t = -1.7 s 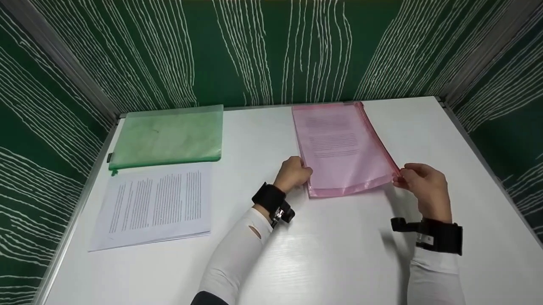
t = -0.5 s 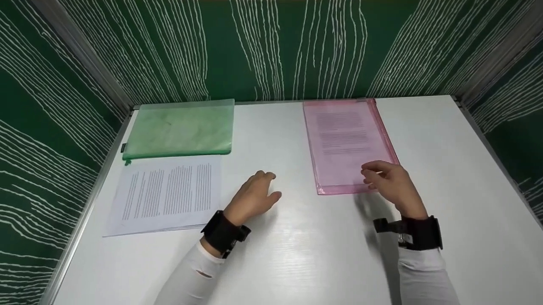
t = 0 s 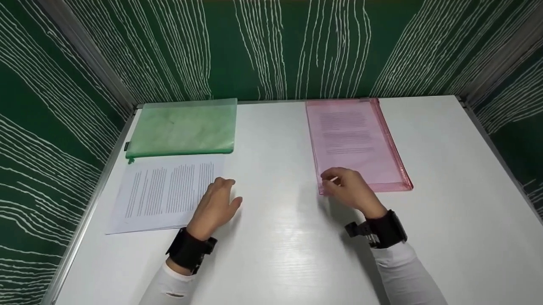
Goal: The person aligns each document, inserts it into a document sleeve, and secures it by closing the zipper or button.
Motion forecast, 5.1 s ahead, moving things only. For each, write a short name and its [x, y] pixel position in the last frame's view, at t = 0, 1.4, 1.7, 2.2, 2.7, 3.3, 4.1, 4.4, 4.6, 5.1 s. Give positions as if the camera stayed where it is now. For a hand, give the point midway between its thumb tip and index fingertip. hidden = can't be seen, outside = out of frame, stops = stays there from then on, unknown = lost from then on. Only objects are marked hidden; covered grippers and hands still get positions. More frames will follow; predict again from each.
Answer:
green zip sleeve: [184, 129] [184, 129] [183, 128] [187, 128] [207, 134] [218, 149] [258, 157] [276, 155] [289, 152] [300, 152]
left hand: [248, 188] [242, 149] [241, 146] [238, 136] [259, 143] [266, 148] [269, 150] [270, 150] [269, 151] [256, 149]
right hand: [334, 179] [264, 170] [262, 164] [262, 152] [256, 148] [277, 148] [332, 142] [356, 140] [371, 141] [387, 140]

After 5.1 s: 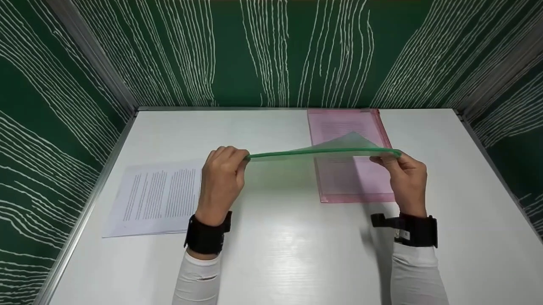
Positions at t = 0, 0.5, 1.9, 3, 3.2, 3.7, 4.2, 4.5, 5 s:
green zip sleeve: [305, 160] [300, 160] [295, 169] [296, 169] [296, 169] [294, 169] [293, 173] [292, 176] [288, 178]
left hand: [261, 156] [259, 154] [310, 181] [313, 186] [317, 191] [318, 191] [313, 187] [311, 187] [301, 181]
right hand: [389, 151] [374, 152] [311, 197] [321, 193] [323, 192] [325, 195] [329, 190] stops

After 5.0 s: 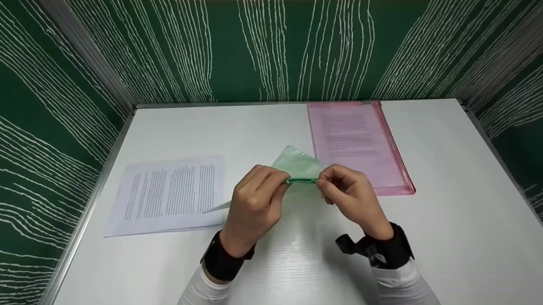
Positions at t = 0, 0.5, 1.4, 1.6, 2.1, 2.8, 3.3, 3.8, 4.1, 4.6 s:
green zip sleeve: [288, 176] [284, 178] [277, 181] [276, 181] [273, 181] [269, 181] [267, 181] stops
left hand: [301, 178] [298, 175] [286, 169] [285, 167] [278, 164] [271, 162] [263, 161] [258, 159] [256, 160] [253, 159]
right hand: [331, 184] [333, 181] [333, 177] [334, 178] [336, 175] [340, 173] [341, 172] [344, 171] stops

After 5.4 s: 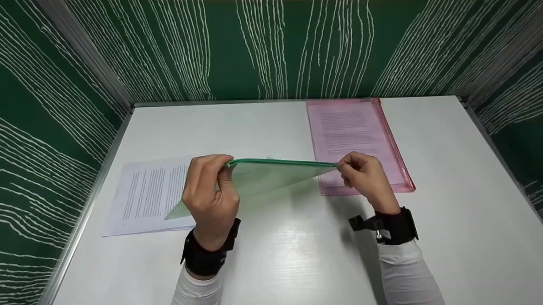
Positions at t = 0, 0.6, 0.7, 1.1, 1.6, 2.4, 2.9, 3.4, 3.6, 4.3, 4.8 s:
green zip sleeve: [261, 180] [261, 180] [261, 180] [261, 180] [260, 180] [258, 181] [257, 182] [260, 184] [261, 187] [270, 189] [281, 170]
left hand: [244, 157] [240, 157] [240, 157] [239, 157] [235, 157] [231, 158] [231, 159] [244, 160] [258, 164] [285, 172] [250, 152]
right hand: [350, 166] [352, 165] [353, 165] [353, 165] [357, 164] [358, 164] [358, 166] [358, 172] [351, 173] [316, 188] [339, 172]

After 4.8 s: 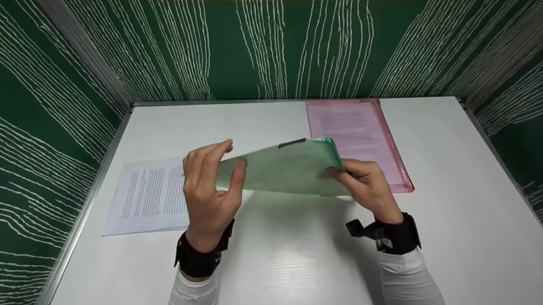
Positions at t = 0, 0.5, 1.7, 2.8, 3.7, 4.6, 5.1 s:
green zip sleeve: [280, 169] [299, 154] [299, 140] [278, 179] [272, 192] [273, 188] [272, 186]
left hand: [249, 150] [228, 134] [262, 149] [253, 211] [246, 208] [264, 217] [280, 234]
right hand: [339, 171] [361, 155] [356, 155] [337, 175] [325, 179] [327, 170] [326, 171]

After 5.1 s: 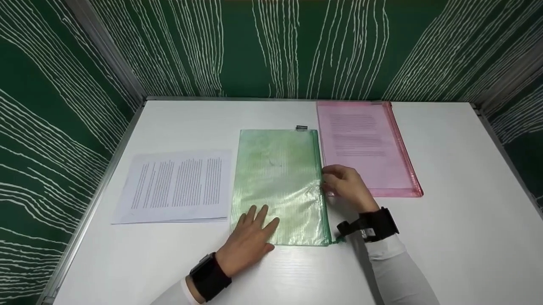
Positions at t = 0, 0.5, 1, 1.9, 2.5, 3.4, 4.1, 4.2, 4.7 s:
green zip sleeve: [279, 185] [277, 175] [278, 171] stops
white printed document: [176, 184] [176, 184] [176, 184] [176, 184] [174, 185] [175, 188] [222, 181] [228, 181] [253, 183]
left hand: [286, 232] [284, 220] [274, 205] [228, 201] [229, 203] [214, 191] [245, 197] [251, 198] [272, 201]
right hand: [334, 172] [332, 173] [314, 175] [243, 183] [241, 184] [241, 178] [291, 143] [292, 145] [309, 170]

